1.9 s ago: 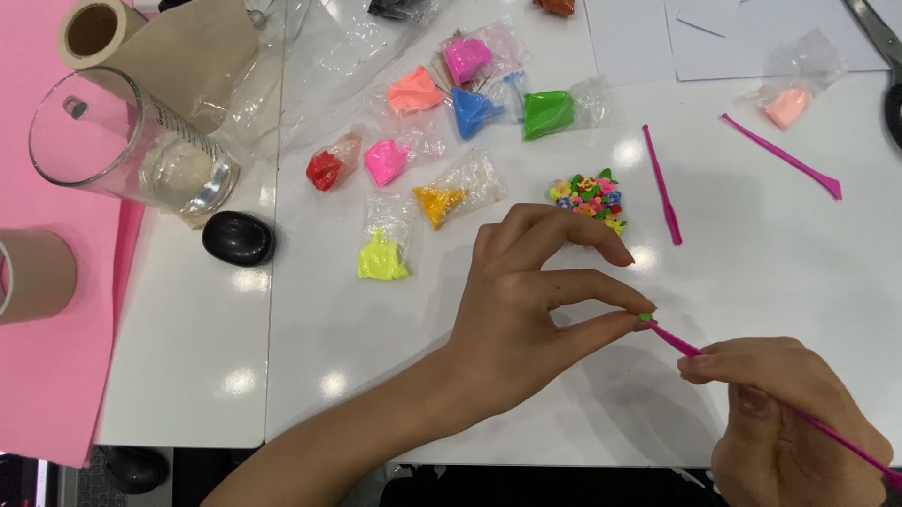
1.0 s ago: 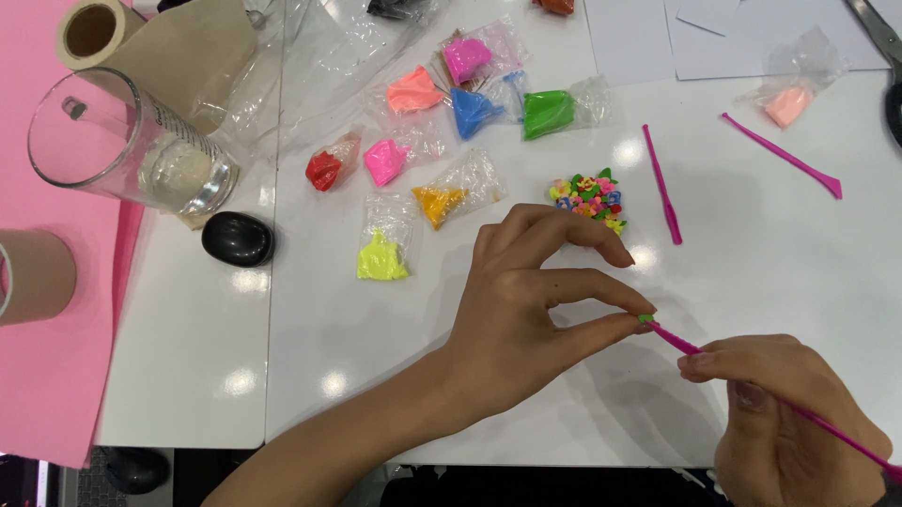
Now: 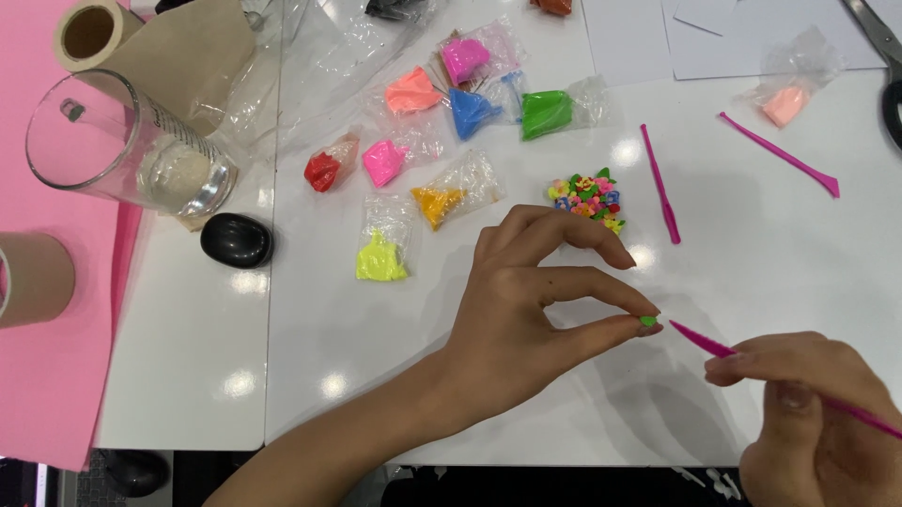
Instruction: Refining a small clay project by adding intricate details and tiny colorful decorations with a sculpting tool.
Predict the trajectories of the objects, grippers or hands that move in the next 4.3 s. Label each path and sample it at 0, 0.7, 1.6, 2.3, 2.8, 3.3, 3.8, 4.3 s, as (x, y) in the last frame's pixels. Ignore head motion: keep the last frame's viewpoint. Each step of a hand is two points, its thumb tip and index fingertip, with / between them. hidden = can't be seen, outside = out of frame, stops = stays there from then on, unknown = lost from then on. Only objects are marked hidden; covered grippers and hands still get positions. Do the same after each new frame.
pink knife-shaped sculpting tool: (792, 386) (794, 340) (792, 339) (790, 339) (780, 337) (778, 338) (780, 345) (806, 348)
tiny green clay leaf: (648, 321) (668, 322) (667, 327) (668, 328) (667, 326) (668, 326) (669, 327) (697, 327)
left hand: (647, 320)/(648, 310) (661, 327)/(667, 305) (659, 331)/(667, 308) (660, 332)/(668, 310) (657, 330)/(667, 308) (658, 328)/(664, 310) (656, 326)/(664, 308) (648, 321)/(656, 260)
right hand: (797, 359)/(733, 372) (811, 330)/(745, 336) (801, 330)/(748, 340) (798, 329)/(743, 338) (787, 328)/(735, 340) (785, 330)/(733, 343) (785, 338)/(736, 347) (818, 342)/(770, 348)

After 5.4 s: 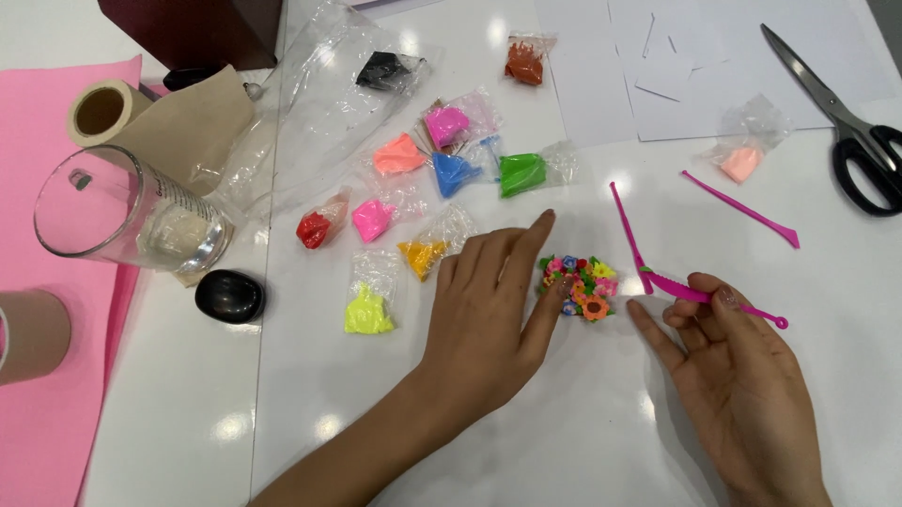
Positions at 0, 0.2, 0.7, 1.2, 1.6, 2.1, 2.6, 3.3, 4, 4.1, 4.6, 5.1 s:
pink knife-shaped sculpting tool: (716, 300) (715, 296) (708, 285) (702, 284) (703, 285) (757, 352) (774, 365) (770, 381) (801, 407) stops
miniature clay flower arrangement: (579, 286) (585, 286) (588, 299) (594, 342) (589, 342) (592, 319) (602, 333) (602, 337) (617, 370) stops
tiny green clay leaf: (645, 269) (643, 262) (640, 250) (642, 246) (645, 249) (650, 329) (653, 335) (640, 345) (660, 373) stops
left hand: (561, 284)/(550, 218) (555, 283)/(571, 233) (593, 320)/(574, 247) (598, 337)/(590, 263) (607, 334)/(601, 285) (604, 332)/(607, 272) (627, 381)/(628, 301) (634, 386)/(628, 297) (635, 434)/(653, 333) stops
right hand: (720, 292)/(686, 284) (717, 288)/(688, 277) (711, 278)/(683, 263) (703, 277)/(681, 262) (706, 278)/(686, 263) (756, 349)/(718, 340) (793, 363)/(755, 365) (793, 372)/(747, 376) (861, 412)/(785, 429) (866, 415)/(792, 433) (841, 396)/(789, 417) (837, 407)/(785, 424)

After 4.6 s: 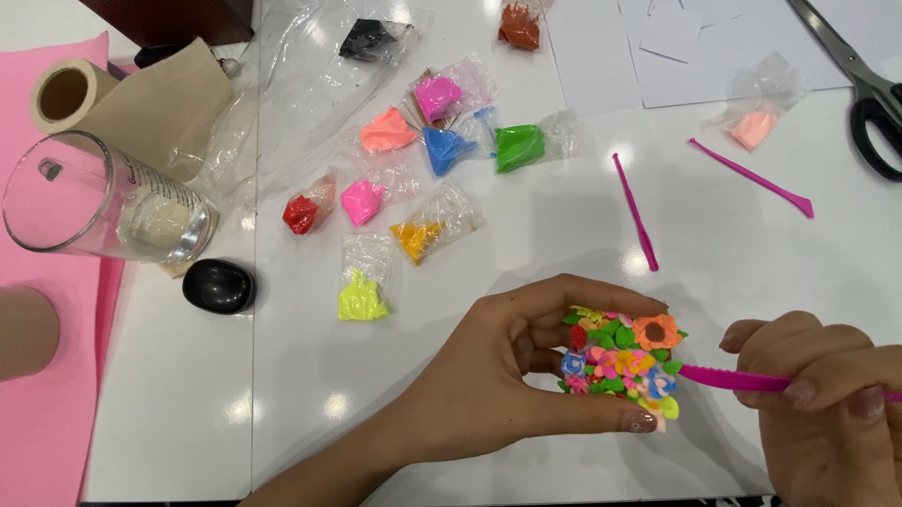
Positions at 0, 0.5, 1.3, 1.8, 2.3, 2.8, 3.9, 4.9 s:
pink knife-shaped sculpting tool: (817, 387) (814, 393) (811, 385) (757, 306) (734, 295) (711, 283) stops
thin pink ball-tipped sculpting tool: (634, 211) (634, 211) (634, 211) (634, 211) (634, 211) (720, 186) (750, 237) (735, 250)
miniature clay flower arrangement: (620, 362) (621, 363) (618, 355) (613, 343) (598, 319) (574, 296) stops
tiny green clay leaf: (671, 368) (667, 369) (661, 359) (655, 347) (640, 323) (613, 291) (608, 282) (606, 290)
left hand: (640, 428)/(652, 320) (642, 433)/(657, 320) (644, 421)/(653, 314) (641, 406)/(646, 300) (632, 377)/(622, 271) (611, 351)/(598, 250) (609, 349)/(599, 253) (607, 357)/(602, 260)
right hand: (859, 381)/(802, 403) (855, 393)/(798, 410) (877, 395)/(814, 409) (764, 266)/(728, 328) (636, 231)/(649, 185) (720, 176)/(672, 163) (749, 203)/(759, 245) (728, 221)/(720, 261)

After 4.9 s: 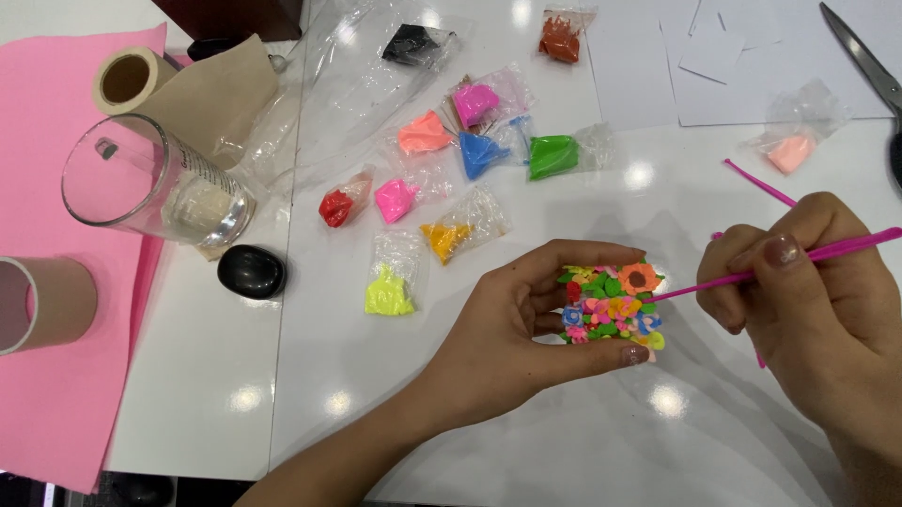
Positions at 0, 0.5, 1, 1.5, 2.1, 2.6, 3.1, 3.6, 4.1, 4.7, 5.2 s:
thin pink ball-tipped sculpting tool: (781, 266) (784, 285) (777, 289) (784, 292) (783, 292) (800, 269) (776, 282) (752, 305) (754, 307) (785, 277) (750, 230)
miniature clay flower arrangement: (612, 306) (612, 305) (612, 305) (613, 305) (614, 302) (607, 290) (599, 293) (602, 296) (603, 297) (600, 291) (587, 247)
left hand: (644, 363)/(640, 269) (642, 361)/(639, 267) (643, 358)/(639, 265) (644, 359)/(639, 265) (645, 357)/(639, 263) (602, 291)/(593, 198) (601, 288)/(608, 253) (608, 293)/(610, 258) (610, 295)/(612, 259) (605, 291)/(605, 230) (630, 344)/(542, 216)
right hand: (770, 239)/(758, 278) (793, 260)/(778, 281) (781, 263)/(770, 285) (811, 265)/(773, 280) (809, 266)/(776, 280) (842, 236)/(812, 266) (794, 252)/(778, 269) (742, 286)/(744, 291) (738, 289)/(736, 295) (817, 249)/(769, 281) (729, 212)/(706, 227)

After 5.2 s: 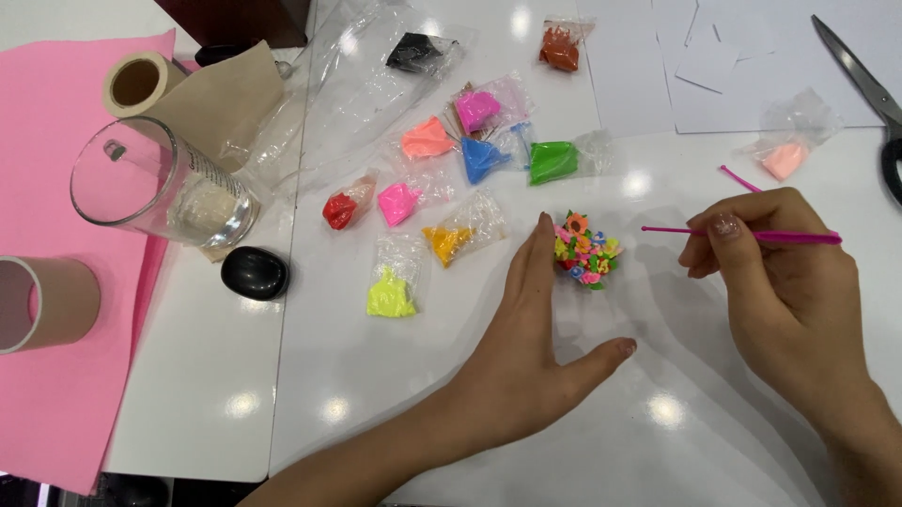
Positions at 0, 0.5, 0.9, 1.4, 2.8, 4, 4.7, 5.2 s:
thin pink ball-tipped sculpting tool: (743, 234) (695, 208) (676, 226) (678, 228) (704, 229) (685, 224) (692, 255) (714, 284)
miniature clay flower arrangement: (585, 251) (589, 245) (588, 247) (587, 249) (570, 239) (579, 287) (590, 314) (588, 286)
left hand: (627, 345)/(541, 221) (637, 341)/(619, 263) (623, 325)/(611, 249) (622, 330)/(613, 251) (576, 264)/(533, 178) (576, 312)/(556, 178) (652, 379)/(563, 222) (609, 333)/(582, 202)
right hand: (723, 217)/(701, 232) (697, 188)/(692, 208) (671, 213)/(671, 224) (670, 214)/(669, 225) (704, 206)/(679, 237) (687, 210)/(659, 236) (692, 244)/(658, 282) (706, 308)/(702, 289)

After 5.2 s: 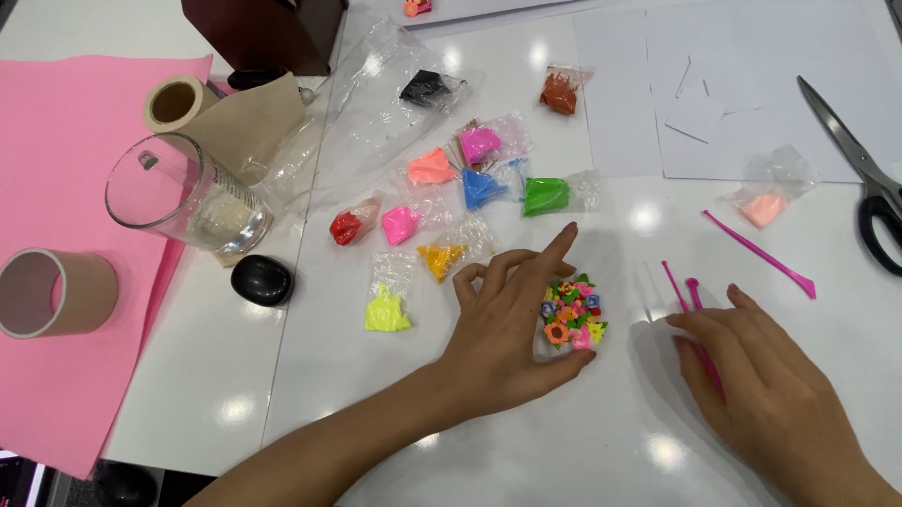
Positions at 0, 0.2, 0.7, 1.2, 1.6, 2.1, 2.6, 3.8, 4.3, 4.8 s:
thin pink ball-tipped sculpting tool: (691, 320) (665, 323) (654, 325) stops
small bag of green clay: (554, 194) (554, 194) (554, 194) (577, 192) (608, 221) (593, 237) (593, 244) (556, 194) stops
left hand: (588, 358)/(569, 235) (598, 363)/(571, 217) (603, 233)/(595, 131) (616, 214)/(625, 150) (654, 263)/(662, 156) (577, 249)/(586, 216) (577, 255)/(590, 222) (589, 245)/(622, 262) (519, 216)/(521, 257) (577, 275)/(610, 285)
right hand: (682, 342)/(679, 323) (643, 349)/(667, 309) (636, 207)/(611, 199) (631, 206)/(614, 197) (653, 218)/(638, 209) (619, 254)/(613, 229) (613, 245)/(621, 233) (608, 234)/(613, 230) (647, 237)/(650, 226) (642, 279)/(641, 264)

